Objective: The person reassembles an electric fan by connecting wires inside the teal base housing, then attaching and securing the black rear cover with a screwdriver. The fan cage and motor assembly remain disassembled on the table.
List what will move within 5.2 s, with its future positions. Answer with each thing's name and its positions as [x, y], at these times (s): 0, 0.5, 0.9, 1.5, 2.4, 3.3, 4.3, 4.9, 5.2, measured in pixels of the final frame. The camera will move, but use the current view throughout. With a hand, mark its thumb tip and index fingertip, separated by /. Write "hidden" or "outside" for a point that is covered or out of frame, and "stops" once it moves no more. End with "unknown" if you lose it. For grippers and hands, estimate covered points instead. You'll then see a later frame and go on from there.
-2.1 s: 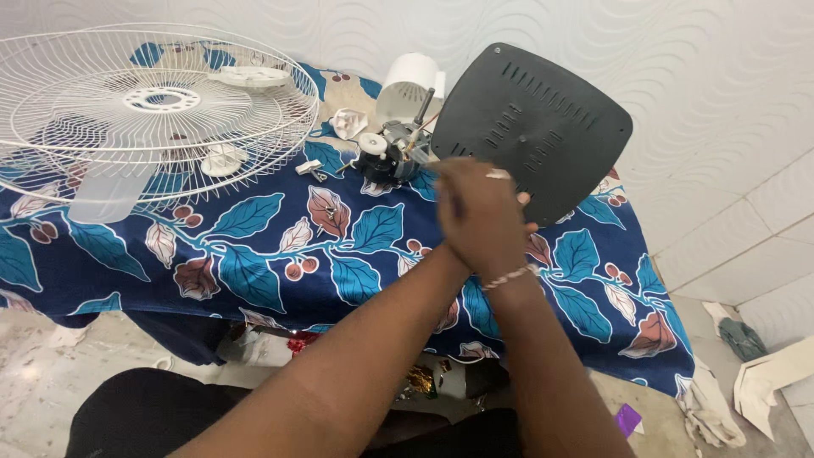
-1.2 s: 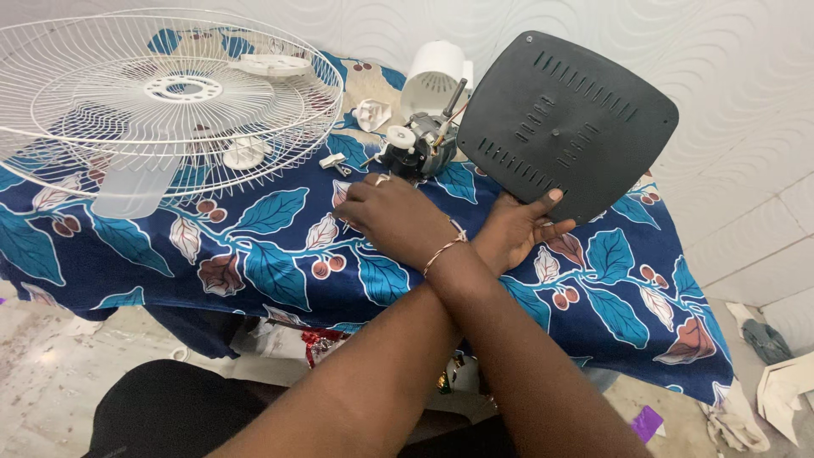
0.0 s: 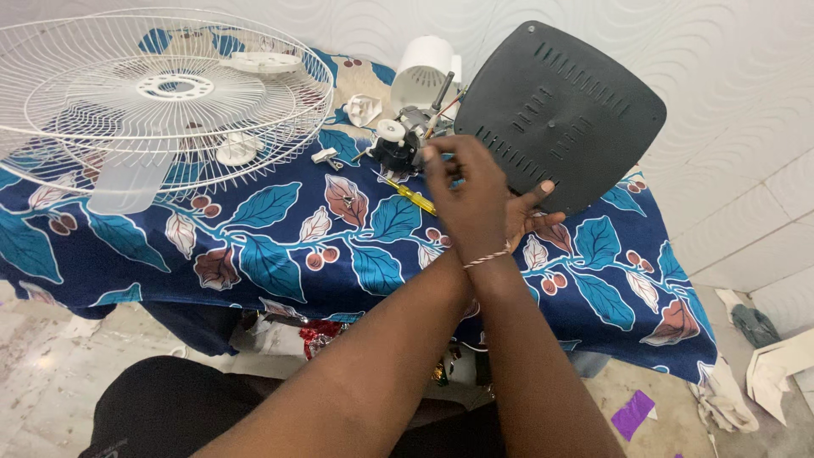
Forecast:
teal fan base with black cover: [560, 117] [562, 119] [559, 116] [561, 118] [555, 119] [556, 116] [553, 115] [548, 114] [540, 115]
left hand: [529, 191]/[535, 168] [548, 190]/[527, 171] [549, 186]/[530, 172] [550, 185]/[531, 176] [555, 196]/[544, 182] [563, 204]/[550, 190] [566, 203]/[551, 186] [567, 197]/[554, 188] [564, 193]/[555, 196]
right hand: [425, 150]/[427, 148] [583, 205]/[578, 211] [583, 215]/[575, 221] [573, 208]/[565, 220] [573, 207]/[564, 199] [577, 208]/[570, 196] [611, 227]/[626, 212] [413, 224]/[413, 190] [422, 214]/[416, 196]

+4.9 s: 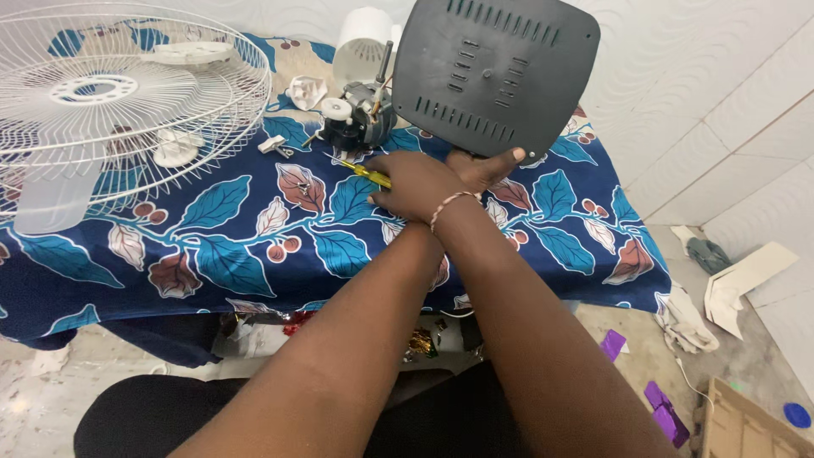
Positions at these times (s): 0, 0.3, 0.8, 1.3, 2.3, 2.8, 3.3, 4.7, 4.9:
teal fan base with black cover: [495, 69] [486, 70] [485, 71] [474, 80] [485, 79] [485, 79] [487, 79] [469, 82] [469, 80]
yellow-handled screwdriver: [369, 174] [366, 173] [432, 129] [581, 164] [565, 169] [562, 168] [562, 163] hidden [541, 154]
left hand: [521, 151]/[510, 145] [518, 148]/[512, 153] [499, 152]/[495, 141] [511, 157]/[504, 153] [515, 158]/[505, 152] [516, 160]/[506, 152] [515, 159]/[505, 152] [506, 159]/[503, 154] [508, 160]/[502, 153]
right hand: [372, 197]/[368, 163] [381, 186]/[373, 169] [427, 132]/[434, 119] [600, 161]/[596, 155] [577, 164]/[577, 161] [571, 159]/[571, 159] [551, 156]/[566, 152] [526, 168]/[551, 163] [543, 170]/[561, 167]

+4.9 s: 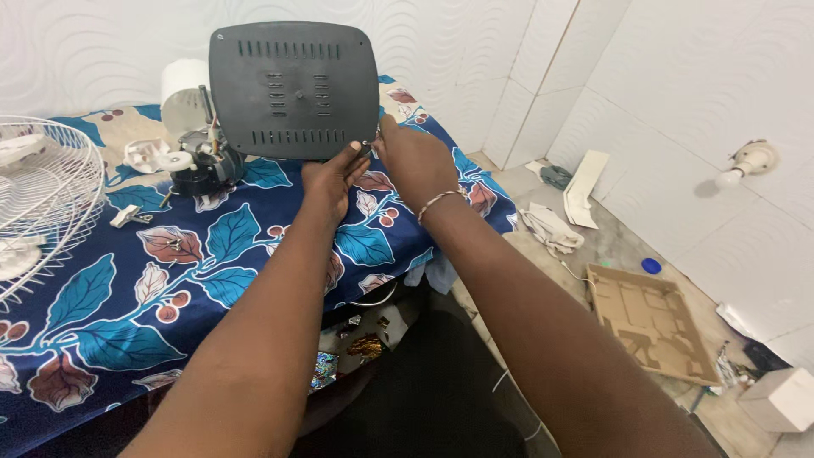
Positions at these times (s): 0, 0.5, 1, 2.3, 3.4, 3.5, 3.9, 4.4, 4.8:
teal fan base with black cover: [294, 90] [298, 96] [331, 91] [347, 81] [349, 84] [349, 79] stops
yellow-handled screwdriver: [379, 132] [375, 154] [409, 160] [420, 145] [411, 141] [411, 140] [414, 135] [425, 128] [429, 136]
left hand: [356, 146]/[352, 143] [359, 152]/[351, 152] [380, 150]/[366, 145] [385, 147]/[363, 143] stops
right hand: [378, 144]/[391, 137] [382, 158]/[387, 153] [407, 159]/[409, 156] [418, 146]/[430, 141] [410, 127]/[429, 131] [411, 124]/[427, 129] [417, 126]/[429, 132] [427, 116]/[432, 123] [434, 120]/[443, 125]

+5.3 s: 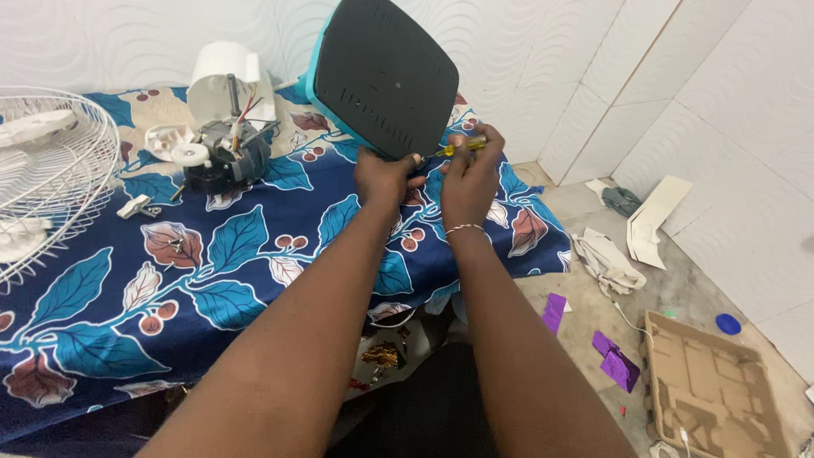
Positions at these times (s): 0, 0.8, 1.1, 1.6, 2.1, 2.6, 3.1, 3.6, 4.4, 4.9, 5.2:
right hand: [462, 138]/[472, 129] [473, 139]/[490, 120] [471, 137]/[485, 119] [478, 134]/[489, 119] [465, 144]/[483, 127] [473, 138]/[486, 131] [476, 131]/[496, 116] [473, 140]/[495, 117] [467, 145]/[484, 123] [470, 141]/[479, 129] [467, 144]/[489, 117]

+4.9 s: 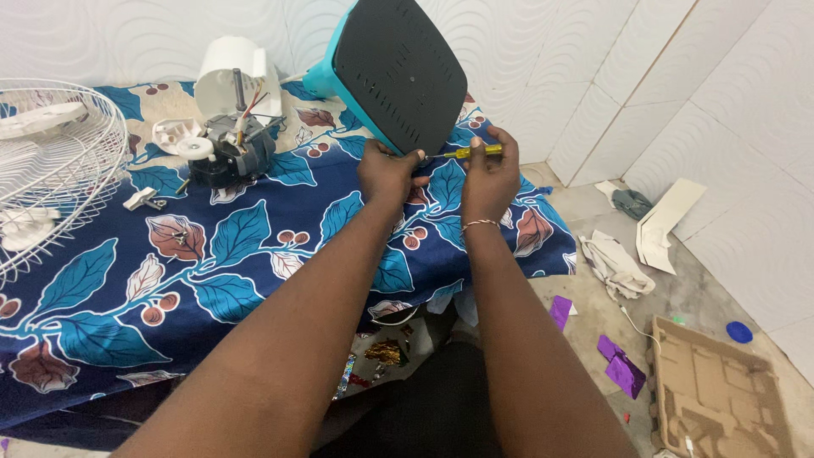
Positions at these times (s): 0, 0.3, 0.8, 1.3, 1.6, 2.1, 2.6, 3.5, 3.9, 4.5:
right hand: [477, 143]/[487, 130] [473, 145]/[497, 118] [470, 140]/[491, 120] [467, 142]/[483, 129] [469, 138]/[486, 130] [466, 140]/[479, 136] [470, 139]/[488, 119] [473, 132]/[485, 114] [467, 134]/[481, 131] [469, 137]/[479, 124]

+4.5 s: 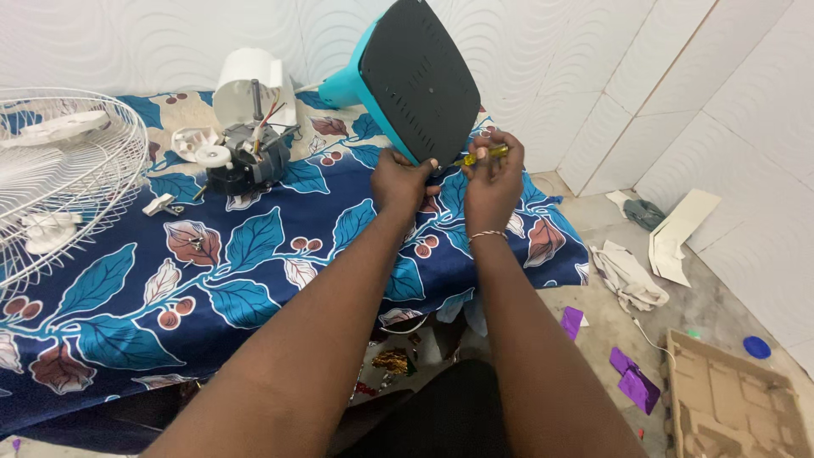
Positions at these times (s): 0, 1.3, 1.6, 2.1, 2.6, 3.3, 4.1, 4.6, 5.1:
teal fan base with black cover: [413, 83] [413, 85] [411, 85] [410, 84] [410, 85] [412, 84] [399, 87] [387, 118] [382, 131]
yellow-handled screwdriver: [476, 156] [475, 159] [473, 156] [476, 164] [477, 166] [489, 181] [460, 169] stops
left hand: [435, 162]/[408, 164] [432, 163]/[407, 166] [431, 162]/[406, 166] [430, 163]/[406, 166] [429, 164]/[405, 166] [428, 163]/[405, 166] [427, 165]/[419, 158] [399, 180]/[411, 187] [362, 187]/[378, 194]
right hand: [480, 148]/[490, 136] [483, 146]/[494, 134] [480, 150]/[494, 132] [478, 148]/[492, 148] [480, 148]/[491, 154] [493, 163]/[502, 153] [434, 160]/[452, 158] [435, 164]/[450, 157] [434, 164]/[457, 159]

